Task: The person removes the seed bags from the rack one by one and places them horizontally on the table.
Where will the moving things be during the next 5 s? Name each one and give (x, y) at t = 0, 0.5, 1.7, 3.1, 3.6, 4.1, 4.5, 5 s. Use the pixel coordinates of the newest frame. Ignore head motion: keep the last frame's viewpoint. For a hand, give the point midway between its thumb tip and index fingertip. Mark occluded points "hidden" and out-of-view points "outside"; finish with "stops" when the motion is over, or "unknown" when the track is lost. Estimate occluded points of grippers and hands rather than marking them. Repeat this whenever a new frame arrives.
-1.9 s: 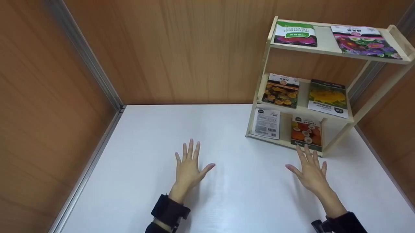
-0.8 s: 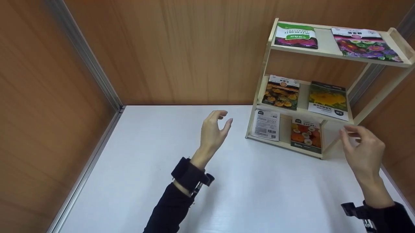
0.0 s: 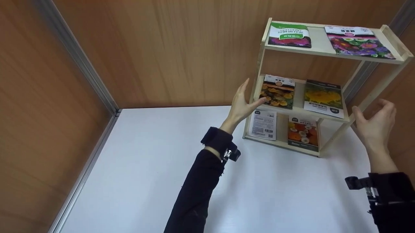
left hand: (254, 88) (255, 78) (257, 70) (255, 70) (254, 70) (255, 71) (255, 72) (252, 90)
right hand: (365, 104) (363, 97) (363, 98) (363, 97) (362, 96) (362, 97) (361, 98) (348, 120)

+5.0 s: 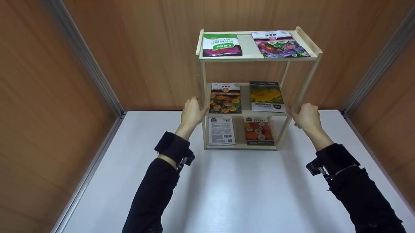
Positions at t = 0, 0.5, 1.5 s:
left hand: (200, 102) (203, 102) (214, 43)
right hand: (289, 114) (271, 109) (244, 44)

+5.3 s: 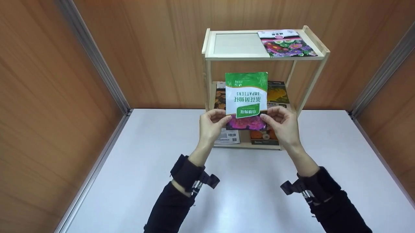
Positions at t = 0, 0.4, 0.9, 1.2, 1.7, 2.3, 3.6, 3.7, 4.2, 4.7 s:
green and white impatiens seed bag: (246, 101) (247, 124) (245, 139) (245, 147) (243, 156) (244, 164) (246, 163) (246, 162) (245, 163) (247, 171)
left hand: (226, 116) (228, 137) (228, 151) (228, 159) (227, 166) (226, 168) (226, 164) (228, 166) (228, 170) (228, 171)
right hand: (261, 115) (260, 136) (258, 149) (257, 157) (256, 166) (256, 162) (264, 163) (264, 163) (262, 167) (266, 166)

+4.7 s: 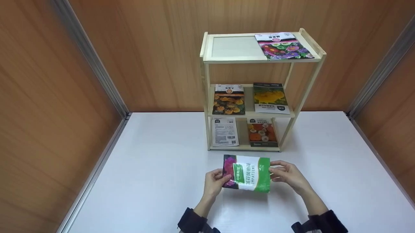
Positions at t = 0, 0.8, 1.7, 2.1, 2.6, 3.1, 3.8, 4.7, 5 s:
green and white impatiens seed bag: (246, 173) (249, 176) (246, 166) (246, 164) (246, 169) (236, 171) (206, 177) (180, 178) (174, 175)
left hand: (227, 174) (228, 171) (238, 177) (234, 173) (231, 174) (221, 176) (191, 181) (163, 181) (157, 181)
right hand: (266, 168) (268, 170) (265, 171) (262, 175) (259, 178) (248, 182) (216, 183) (188, 183) (183, 183)

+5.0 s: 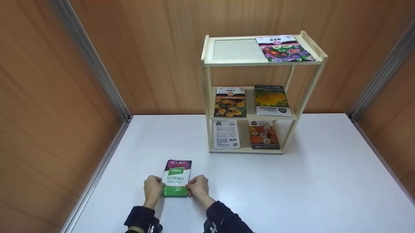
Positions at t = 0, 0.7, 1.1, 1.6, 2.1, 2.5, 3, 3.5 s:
left hand: (158, 183) (155, 186) (166, 178) (196, 177) (223, 174) (238, 163) (248, 130) (263, 90)
right hand: (185, 186) (182, 186) (191, 183) (223, 176) (255, 178) (268, 167) (290, 128) (299, 66)

